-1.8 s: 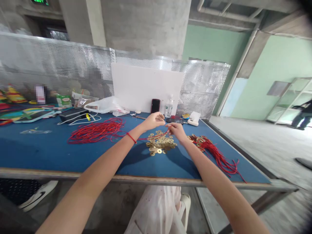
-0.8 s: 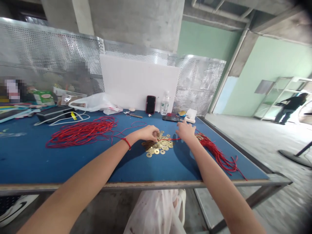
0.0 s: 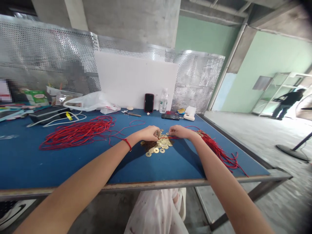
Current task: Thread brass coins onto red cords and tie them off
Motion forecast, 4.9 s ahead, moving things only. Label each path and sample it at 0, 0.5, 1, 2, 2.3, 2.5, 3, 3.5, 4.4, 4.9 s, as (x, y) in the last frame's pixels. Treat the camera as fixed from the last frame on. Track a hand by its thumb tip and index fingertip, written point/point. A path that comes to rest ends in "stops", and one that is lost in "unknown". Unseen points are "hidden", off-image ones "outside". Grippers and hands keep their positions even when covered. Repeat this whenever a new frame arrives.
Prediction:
red cord: (171, 136) (167, 135) (162, 134) (169, 138) (168, 137) (168, 138) (170, 138) (171, 115) (158, 126) (155, 127)
brass coin: (160, 133) (159, 133) (159, 132) (164, 123) (165, 122) (165, 123) (165, 124) (151, 118) hidden hidden
left hand: (155, 139)/(158, 138) (158, 138)/(160, 134) (162, 135)/(161, 132) (167, 123)/(167, 126) (169, 123)/(166, 127) (168, 123)/(166, 127) (168, 124)/(167, 128) (153, 117)/(153, 120) (159, 128)/(155, 132) (147, 129)/(146, 131)
right hand: (171, 135)/(170, 136) (171, 131)/(169, 133) (162, 135)/(159, 134) (166, 120)/(165, 123) (168, 120)/(164, 121) (168, 120)/(164, 120) (168, 118)/(166, 119) (196, 112)/(197, 112) (159, 123)/(163, 132) (162, 127)/(164, 130)

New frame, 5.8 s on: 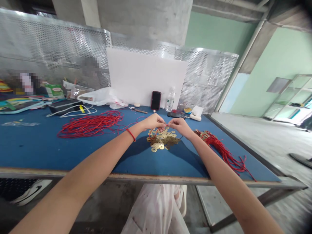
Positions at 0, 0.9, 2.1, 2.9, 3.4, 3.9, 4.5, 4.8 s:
red cord: (164, 127) (158, 126) (172, 122) (174, 127) (174, 126) (174, 127) (168, 122) (164, 121)
left hand: (168, 128)/(167, 129) (165, 122)/(165, 124) (171, 119)/(168, 123) (169, 118)/(168, 122) (170, 118)/(169, 121) (172, 118)/(168, 121) (170, 112)/(169, 115) (165, 111)/(165, 113)
right hand: (168, 125)/(168, 127) (168, 124)/(168, 122) (171, 116)/(168, 119) (169, 119)/(169, 118) (170, 119)/(169, 118) (171, 119)/(170, 119) (168, 122)/(168, 123) (168, 121)/(165, 120)

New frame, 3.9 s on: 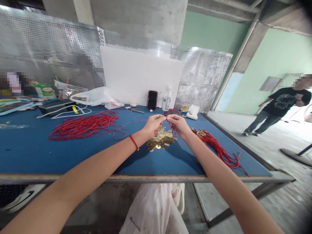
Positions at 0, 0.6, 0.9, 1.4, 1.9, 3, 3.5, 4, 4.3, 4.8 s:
red cord: (171, 126) (165, 121) (160, 121) (154, 122) (151, 113) (164, 121) (166, 123) (168, 121) (160, 125) (158, 124)
left hand: (168, 117)/(164, 121) (166, 112)/(166, 115) (162, 110)/(161, 112) (160, 112)/(159, 114) (142, 109)/(142, 111) (164, 119)/(163, 121) (165, 122)/(164, 124) (162, 120)/(162, 121) (164, 121)/(162, 122) (163, 119)/(163, 124)
right hand: (167, 118)/(167, 118) (165, 121)/(165, 123) (164, 120)/(161, 119) (157, 129)/(154, 128) (167, 115)/(164, 113) (165, 120)/(164, 119) (168, 116)/(169, 119) (193, 112)/(195, 111) (160, 123)/(161, 123) (165, 120)/(167, 127)

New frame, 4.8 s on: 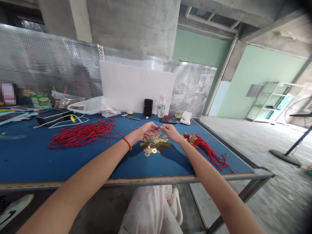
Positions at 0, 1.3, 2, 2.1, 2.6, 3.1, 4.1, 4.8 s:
red cord: (154, 131) (162, 130) (162, 123) (162, 124) (153, 124) (155, 132) stops
left hand: (158, 126)/(159, 131) (163, 129)/(162, 131) (156, 125)/(151, 128) (154, 125)/(149, 128) (138, 116)/(138, 118) (134, 129)/(130, 129) (131, 129)/(131, 129) (143, 135)/(144, 133)
right hand: (160, 127)/(162, 133) (161, 126)/(165, 132) (169, 120)/(171, 127) (170, 120)/(172, 127) (171, 122)/(175, 128) (175, 134)/(180, 136) (176, 133)/(178, 133) (164, 135)/(163, 136)

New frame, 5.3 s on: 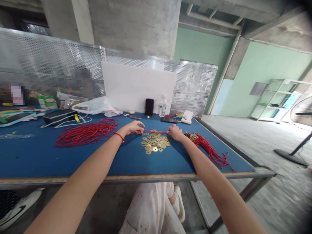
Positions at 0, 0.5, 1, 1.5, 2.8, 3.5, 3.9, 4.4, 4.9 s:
left hand: (146, 131)/(145, 127) (144, 127)/(143, 126) (145, 128)/(141, 129) (146, 130)/(139, 131) (155, 129)/(153, 131) (151, 135)/(149, 137) (149, 134)/(147, 136) (151, 133)/(149, 135) (151, 132)/(151, 133)
right hand: (167, 131)/(168, 132) (173, 129)/(171, 130) (174, 130)/(173, 130) (175, 129)/(174, 130) (158, 127)/(159, 131) (166, 129)/(167, 130) (166, 129)/(166, 131) (168, 127)/(168, 124) (155, 143)/(157, 139)

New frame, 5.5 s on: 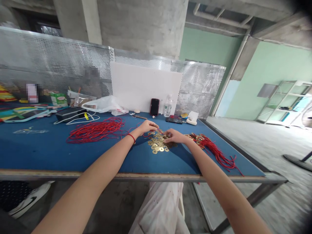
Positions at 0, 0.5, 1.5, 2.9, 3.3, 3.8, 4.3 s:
red cord: (160, 131) (161, 132) (163, 131) (167, 133) (169, 133) (170, 131) (172, 123)
brass coin: hidden (166, 135) (164, 133) (160, 126) (165, 127) (165, 128) (160, 124)
left hand: (158, 130)/(159, 128) (161, 131)/(160, 129) (164, 131)/(163, 128) (160, 125)/(157, 122) (165, 128)/(162, 125) (164, 128)/(163, 125) (160, 125)/(157, 121)
right hand: (164, 142)/(164, 137) (165, 140)/(166, 140) (164, 140)/(163, 138) (171, 125)/(171, 123) (168, 127)/(165, 128) (169, 126)/(169, 130) (195, 113)/(192, 118)

